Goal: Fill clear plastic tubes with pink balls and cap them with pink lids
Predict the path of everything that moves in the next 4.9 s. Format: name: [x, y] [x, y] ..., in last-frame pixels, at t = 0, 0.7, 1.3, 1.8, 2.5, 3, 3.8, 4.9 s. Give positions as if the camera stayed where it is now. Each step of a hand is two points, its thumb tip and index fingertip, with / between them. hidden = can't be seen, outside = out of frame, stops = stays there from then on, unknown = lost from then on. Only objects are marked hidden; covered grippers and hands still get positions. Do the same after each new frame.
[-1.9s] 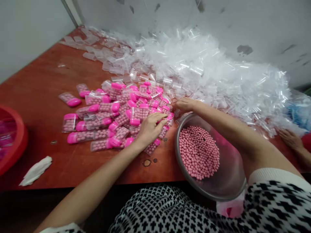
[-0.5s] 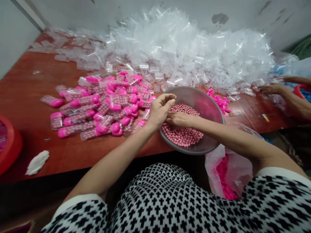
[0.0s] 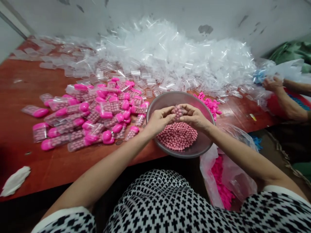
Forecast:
clear plastic tube: [177, 113] [182, 117] [177, 117] [179, 119] [178, 116] [179, 117] [181, 119] [176, 120]
pink plastic lid: hidden hidden hidden hidden hidden hidden [197, 112] [180, 119]
left hand: [180, 115]/[179, 109] [187, 119]/[183, 113] [184, 122]/[180, 115] [184, 124]/[182, 116] [182, 118]/[178, 113] [184, 119]/[180, 114] [188, 121]/[186, 121] [181, 121]/[183, 123]
right hand: [179, 120]/[177, 108] [217, 107]/[216, 104] [188, 129]/[186, 131] [199, 103]/[196, 105] unknown

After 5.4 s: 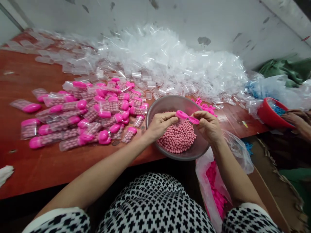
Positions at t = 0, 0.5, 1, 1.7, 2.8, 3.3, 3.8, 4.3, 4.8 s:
clear plastic tube: [177, 118] [179, 122] [157, 106] hidden hidden hidden hidden hidden hidden
pink plastic lid: [184, 116] [185, 121] [162, 101] hidden hidden hidden hidden hidden hidden
clear plastic tube: hidden hidden hidden hidden [176, 118] [169, 128] [182, 119] [184, 126] [180, 118]
left hand: [181, 120]/[184, 118] [181, 122]/[185, 120] [155, 104]/[161, 101] [130, 110]/[132, 103] [177, 118]/[175, 115] [166, 114]/[170, 109] [186, 123]/[185, 121] [187, 130]/[186, 127] [185, 120]/[180, 118]
right hand: [200, 120]/[195, 115] [186, 114]/[178, 120] [164, 90]/[155, 104] unknown

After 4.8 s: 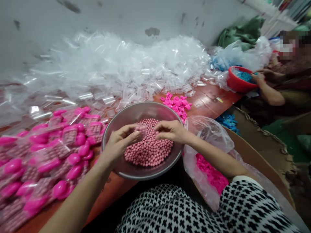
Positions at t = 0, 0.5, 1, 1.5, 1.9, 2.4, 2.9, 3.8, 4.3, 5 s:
clear plastic tube: [141, 131] [142, 131] [143, 132] [142, 133] [138, 133] [128, 137] [134, 132] [136, 136] [132, 136] [139, 138]
pink plastic lid: hidden hidden [191, 99] [190, 97] [163, 117] [145, 130] [149, 116] [141, 132] [140, 130] [144, 133]
left hand: [144, 133]/[143, 129] [144, 132]/[144, 127] [145, 133]/[145, 129] [145, 134]/[145, 129] [138, 135]/[142, 127] [125, 137]/[134, 130] [134, 134]/[140, 128] [139, 136]/[143, 132] [131, 136]/[136, 127] [137, 136]/[141, 130]

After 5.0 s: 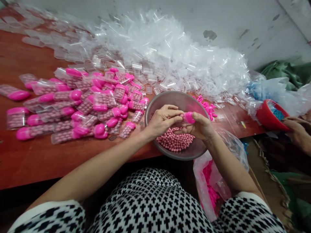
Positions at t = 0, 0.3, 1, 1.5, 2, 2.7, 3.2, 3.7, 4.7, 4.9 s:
clear plastic tube: hidden hidden [147, 88] [150, 79] [162, 97] [179, 122] [182, 122] [188, 116] [190, 120] [188, 122]
pink plastic lid: hidden hidden hidden hidden hidden hidden hidden hidden [221, 105] [202, 109]
left hand: [181, 118]/[186, 115] [180, 114]/[184, 112] [128, 98]/[126, 86] [129, 98]/[126, 87] [167, 104]/[170, 95] [172, 115]/[175, 108] [179, 115]/[178, 109] [192, 121]/[187, 115] [193, 122]/[188, 119] [194, 125]/[191, 122]
right hand: [191, 114]/[181, 118] [186, 109]/[179, 113] [144, 88]/[149, 90] [152, 85]/[151, 79] [159, 135]/[155, 133] [180, 126]/[177, 126] [182, 130]/[176, 121] [202, 119]/[201, 111] [216, 111]/[215, 107] [202, 119]/[199, 114]

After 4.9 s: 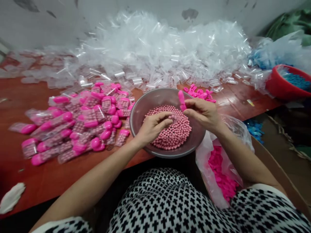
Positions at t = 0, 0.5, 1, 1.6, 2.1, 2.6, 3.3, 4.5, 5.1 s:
clear plastic tube: [172, 118] [166, 123] [172, 122] [165, 115] [142, 102] hidden hidden hidden hidden
pink plastic lid: [182, 101] [170, 119] [176, 118] [167, 108] [145, 94] hidden hidden hidden hidden
clear plastic tube: hidden hidden hidden hidden hidden [144, 93] [137, 88] [167, 111] [169, 117]
left hand: [176, 120]/[177, 116] [171, 124]/[174, 127] [175, 126]/[176, 129] [167, 115]/[165, 115] [144, 102]/[144, 101] [119, 108]/[116, 99] [120, 103]/[120, 94] [166, 115]/[167, 108] [170, 120]/[171, 115]
right hand: [183, 112]/[181, 107] [173, 126]/[175, 125] [173, 126]/[163, 110] [163, 122]/[164, 98] [154, 119]/[152, 85] [144, 96]/[143, 93] [134, 98]/[138, 90] [167, 122]/[163, 107] [171, 124]/[175, 116]

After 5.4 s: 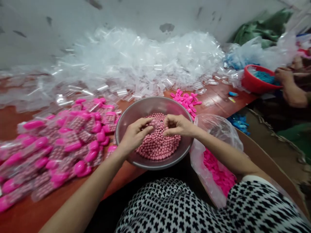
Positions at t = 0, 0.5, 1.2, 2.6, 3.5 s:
pink plastic lid: hidden hidden [158, 115] [154, 123] [155, 124]
left hand: [157, 126]/[156, 121] [159, 122]/[156, 121] [152, 122]/[151, 117] [153, 127]/[157, 122] [151, 126]/[155, 122]

